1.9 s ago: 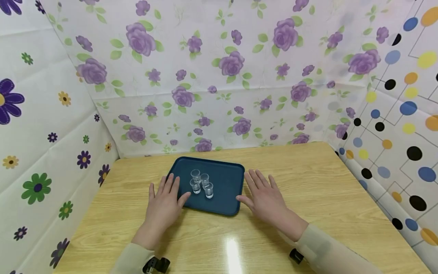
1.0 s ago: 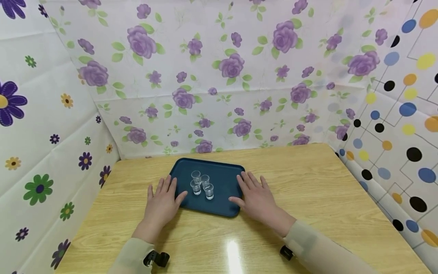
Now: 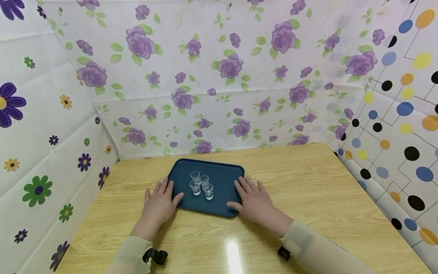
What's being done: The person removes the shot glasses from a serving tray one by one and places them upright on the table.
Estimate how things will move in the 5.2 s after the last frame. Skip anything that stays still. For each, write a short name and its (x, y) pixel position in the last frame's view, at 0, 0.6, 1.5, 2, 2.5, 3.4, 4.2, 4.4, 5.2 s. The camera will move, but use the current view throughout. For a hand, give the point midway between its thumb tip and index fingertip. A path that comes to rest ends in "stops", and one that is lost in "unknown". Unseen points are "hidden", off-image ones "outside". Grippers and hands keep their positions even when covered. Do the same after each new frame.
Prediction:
dark blue serving tray: (204, 188) (204, 187) (206, 187) (209, 187) (213, 187) (221, 187) stops
right hand: (229, 191) (230, 194) (233, 193) (237, 190) (241, 189) (250, 187) (249, 184) (246, 183) (235, 184)

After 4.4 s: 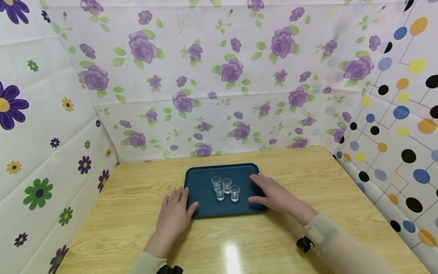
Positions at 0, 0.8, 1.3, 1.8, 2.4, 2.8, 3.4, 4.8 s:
clear shot glass: (235, 193) (235, 193) (235, 193) (235, 193) (235, 193) (237, 193) (252, 186) (275, 169)
right hand: (247, 185) (236, 186) (233, 188) (231, 190) (230, 191) (232, 192) (247, 185) (270, 166)

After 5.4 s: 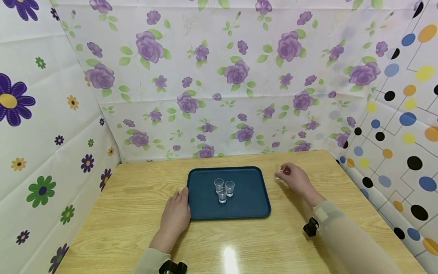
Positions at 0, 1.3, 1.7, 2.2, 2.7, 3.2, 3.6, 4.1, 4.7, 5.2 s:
clear shot glass: (230, 189) (230, 189) (230, 189) (230, 189) (230, 188) (230, 189) (230, 189) (234, 187) (250, 182) (264, 180)
right hand: (274, 169) (250, 171) (236, 178) (231, 181) (227, 184) (226, 187) (225, 187) (230, 186) (245, 181) (259, 176)

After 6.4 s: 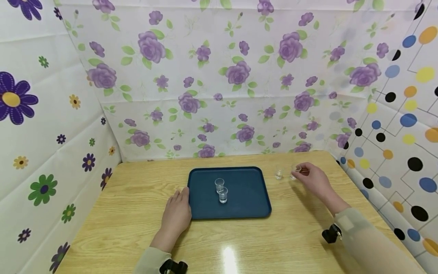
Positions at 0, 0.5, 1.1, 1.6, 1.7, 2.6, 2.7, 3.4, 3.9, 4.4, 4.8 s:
clear shot glass: (294, 173) (292, 172) (289, 172) (286, 171) (286, 171) hidden hidden (286, 170) stops
right hand: (289, 169) (288, 167) (285, 168) (282, 168) (282, 168) (272, 162) (268, 162) (246, 171) (233, 176) (224, 182) (221, 186)

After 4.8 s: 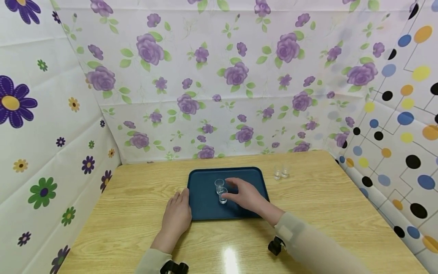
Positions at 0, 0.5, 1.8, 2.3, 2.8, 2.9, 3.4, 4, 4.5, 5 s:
clear shot glass: (223, 196) (223, 196) (259, 184) (277, 183) (280, 183) stops
right hand: (221, 186) (219, 192) (254, 183) (271, 180) (275, 181) (276, 182) (275, 181) (277, 175) (248, 173) (222, 181)

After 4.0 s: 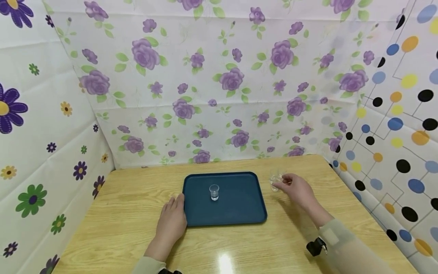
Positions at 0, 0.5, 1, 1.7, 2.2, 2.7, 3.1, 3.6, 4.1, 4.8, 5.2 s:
clear shot glass: (214, 192) (214, 192) (214, 192) (215, 191) (215, 192) (227, 189) (254, 188) (282, 186) (290, 186) (287, 184) (287, 184)
right hand: (273, 179) (243, 177) (218, 186) (209, 189) (210, 190) (222, 188) (248, 185) (276, 182) (284, 183) stops

